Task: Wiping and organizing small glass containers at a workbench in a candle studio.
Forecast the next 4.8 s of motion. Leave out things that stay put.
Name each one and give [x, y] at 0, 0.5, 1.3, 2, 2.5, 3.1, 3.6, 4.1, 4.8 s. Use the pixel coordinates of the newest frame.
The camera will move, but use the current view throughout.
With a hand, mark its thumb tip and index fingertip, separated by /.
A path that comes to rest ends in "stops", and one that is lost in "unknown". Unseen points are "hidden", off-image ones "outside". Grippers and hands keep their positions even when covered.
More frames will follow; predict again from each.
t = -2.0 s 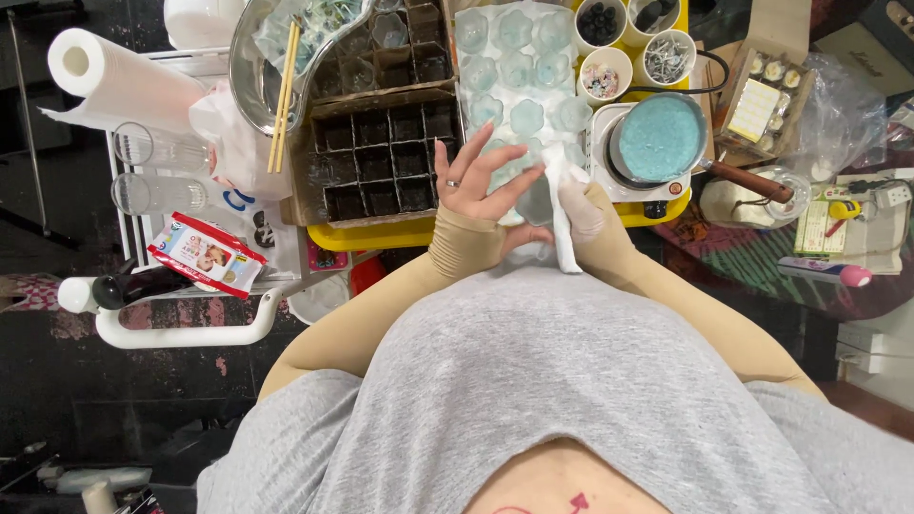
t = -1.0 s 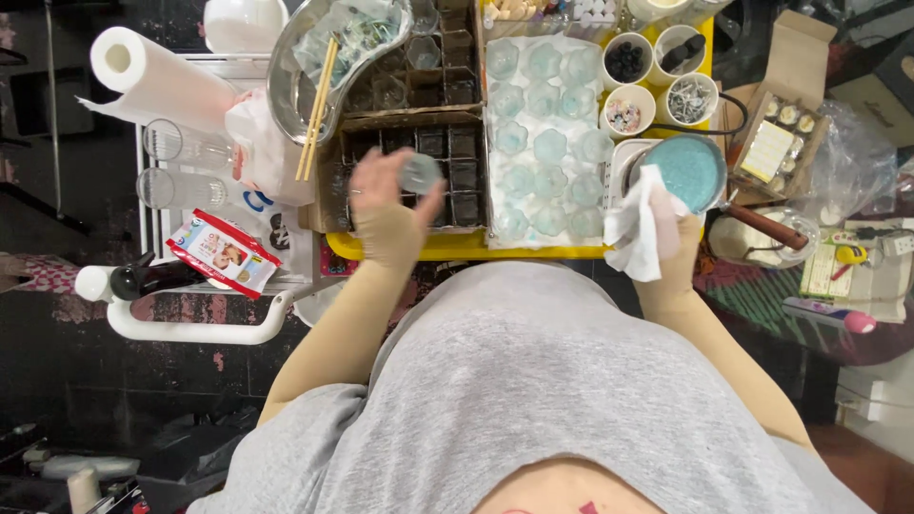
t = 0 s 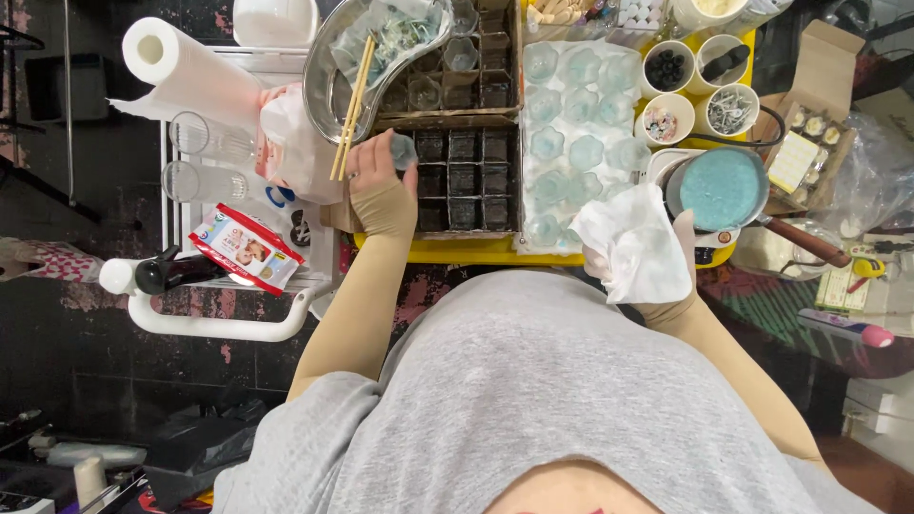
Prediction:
white wiping tissue: [633, 246] [647, 247] [635, 240] [592, 227] [553, 246] [480, 263] [431, 282] [439, 275] [445, 267]
left hand: [413, 165]/[390, 131] [439, 162]/[412, 128] [502, 193]/[530, 186] [555, 223]/[558, 208] [536, 247]/[530, 220] [470, 280]/[494, 257] [428, 277]/[432, 266] [434, 279]/[439, 259] [440, 277]/[438, 265]
right hand: [703, 209]/[615, 207] [699, 204]/[621, 196] [593, 230]/[598, 217] [607, 240]/[597, 215] [571, 230]/[561, 208] [542, 241]/[533, 246] [433, 188]/[413, 165] [433, 189]/[426, 161] [559, 240]/[573, 235]

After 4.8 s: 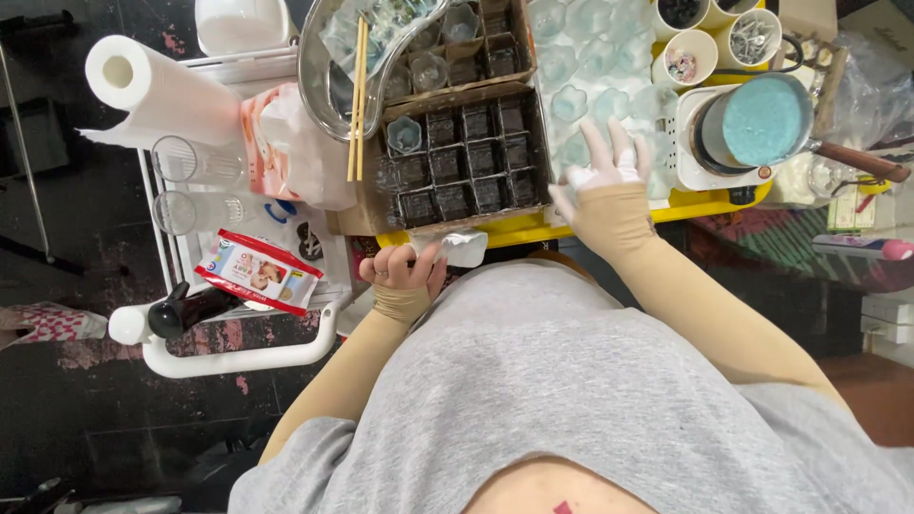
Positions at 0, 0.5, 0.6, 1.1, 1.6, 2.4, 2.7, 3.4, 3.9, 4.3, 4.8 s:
long thin metal spoon: hidden hidden hidden hidden [503, 160] [545, 46] [523, 54] [529, 57] [532, 51] [528, 56] [541, 43]
left hand: [443, 257]/[438, 245] [440, 253]/[438, 250] [441, 253]/[438, 250] [448, 249]/[449, 245] [523, 200]/[527, 187] [469, 196]/[486, 188] [448, 219]/[451, 208] stops
right hand: [557, 195]/[571, 188] [547, 177]/[568, 170] [550, 176]/[569, 171] [552, 175]/[570, 170] [533, 216]/[543, 203] [569, 45]/[557, 50] [515, 52]/[509, 60] [518, 58]/[517, 61] [521, 48]/[520, 56] [519, 57]/[516, 62] [538, 30]/[534, 44]

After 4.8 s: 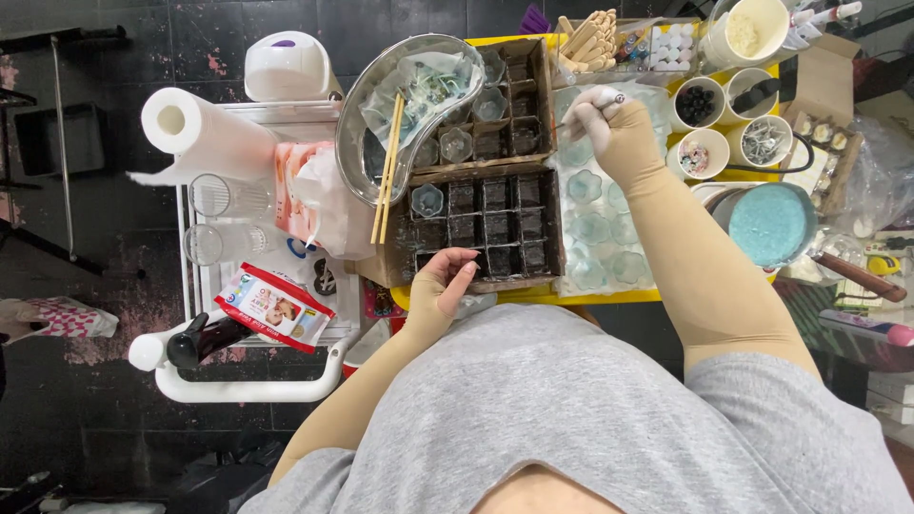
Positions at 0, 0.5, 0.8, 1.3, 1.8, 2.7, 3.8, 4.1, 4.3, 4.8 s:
long thin metal spoon: [578, 119] [572, 113] [581, 113] [592, 111] [571, 121] [681, 127] [801, 325] [811, 332] [816, 336] [807, 313]
right hand: [577, 106]/[572, 118] [561, 110]/[559, 118] [581, 99]/[573, 109] [636, 71]/[614, 85] [562, 110]/[555, 119] [727, 103]/[695, 108] [853, 353]/[836, 333] [861, 360]/[848, 343] [868, 362]/[852, 345] [886, 357]/[865, 331]

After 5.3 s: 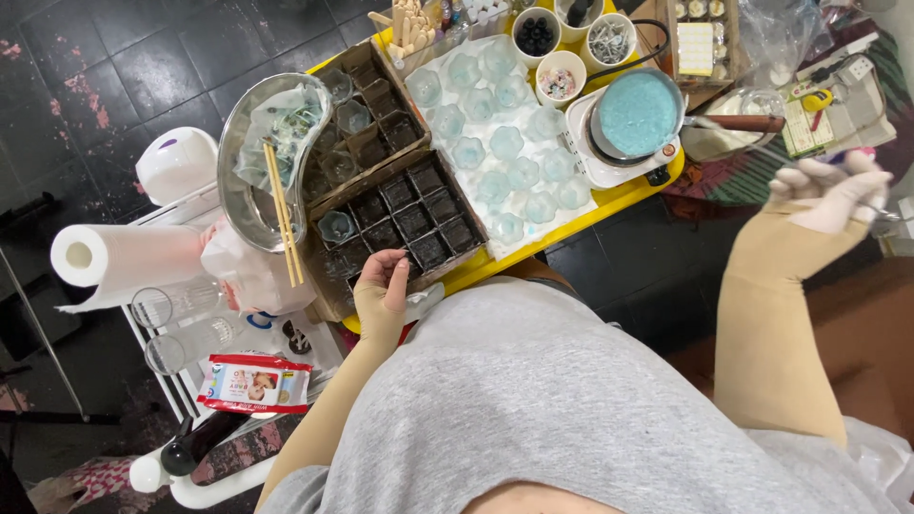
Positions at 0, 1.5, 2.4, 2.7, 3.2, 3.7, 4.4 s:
long thin metal spoon: [808, 174] [396, 98] [388, 107] [385, 111] [398, 96] [376, 87] [371, 109]
left hand: [404, 262]/[404, 256] [395, 251]/[387, 243] [400, 260]/[395, 250] stops
right hand: [880, 183]/[845, 165] [386, 101]/[392, 115] [382, 107]/[381, 114] [380, 115]/[378, 120] [391, 97]/[393, 103] [362, 87]/[367, 101] [357, 111]/[364, 114]

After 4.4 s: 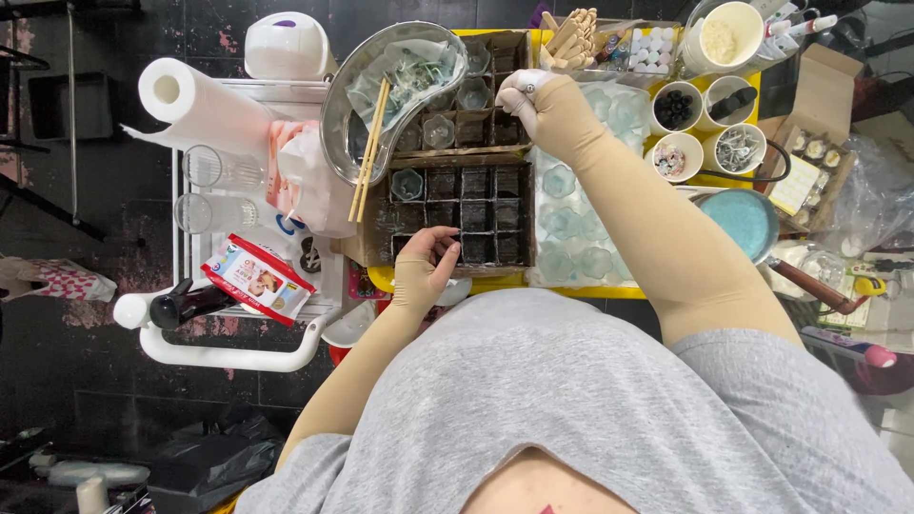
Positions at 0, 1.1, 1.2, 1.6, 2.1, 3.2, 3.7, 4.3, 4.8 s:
long thin metal spoon: [514, 99] [552, 109] [560, 102] [550, 103] [549, 96] [540, 103] [533, 108] [638, 95] [821, 351]
left hand: [456, 246]/[455, 234] [525, 150]/[517, 107] [526, 141]/[513, 94] [518, 154]/[506, 131] [518, 153]/[507, 131] [519, 151]/[509, 128] [519, 151]/[509, 128] [519, 151]/[511, 125] [550, 141]/[548, 102]
right hand: [501, 93]/[503, 99] [545, 104]/[541, 109] [554, 95]/[547, 102] [545, 93]/[536, 99] [544, 89]/[538, 103] [527, 92]/[521, 95] [525, 98]/[522, 103] [669, 77]/[643, 82] [885, 370]/[845, 347]

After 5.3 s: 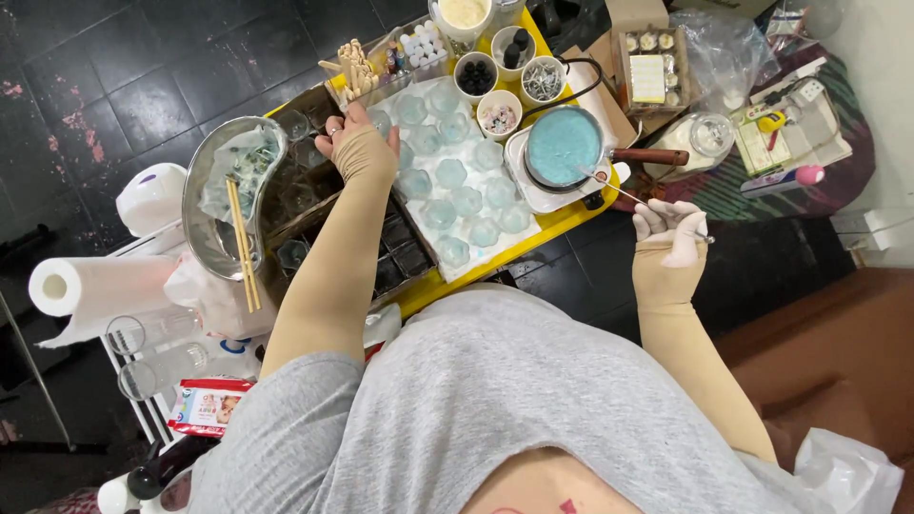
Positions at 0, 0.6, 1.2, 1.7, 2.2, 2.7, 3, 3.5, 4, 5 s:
long thin metal spoon: [646, 204] [678, 210] [588, 195] [533, 208] [535, 203] [548, 208] [545, 211] [543, 212] [544, 203] [555, 197]
small faceted glass cup: hidden [374, 123] [352, 141] [302, 127] hidden hidden hidden hidden [291, 132] [291, 132]
left hand: [397, 138]/[358, 116] [393, 140]/[361, 120] [371, 148]/[336, 140] [323, 138]/[290, 121] [333, 126]/[309, 143] [301, 140]/[310, 111] [313, 98]/[307, 89] [324, 68]/[304, 53] [371, 162]/[379, 140] [359, 167]/[366, 114]
right hand: [704, 216]/[676, 205] [748, 228]/[717, 213] [664, 196]/[629, 187] [600, 199]/[567, 196] [605, 193]/[571, 193] [619, 203]/[589, 197] [612, 203]/[584, 200] [611, 206]/[581, 202] [612, 200]/[583, 195] [627, 190]/[595, 187]

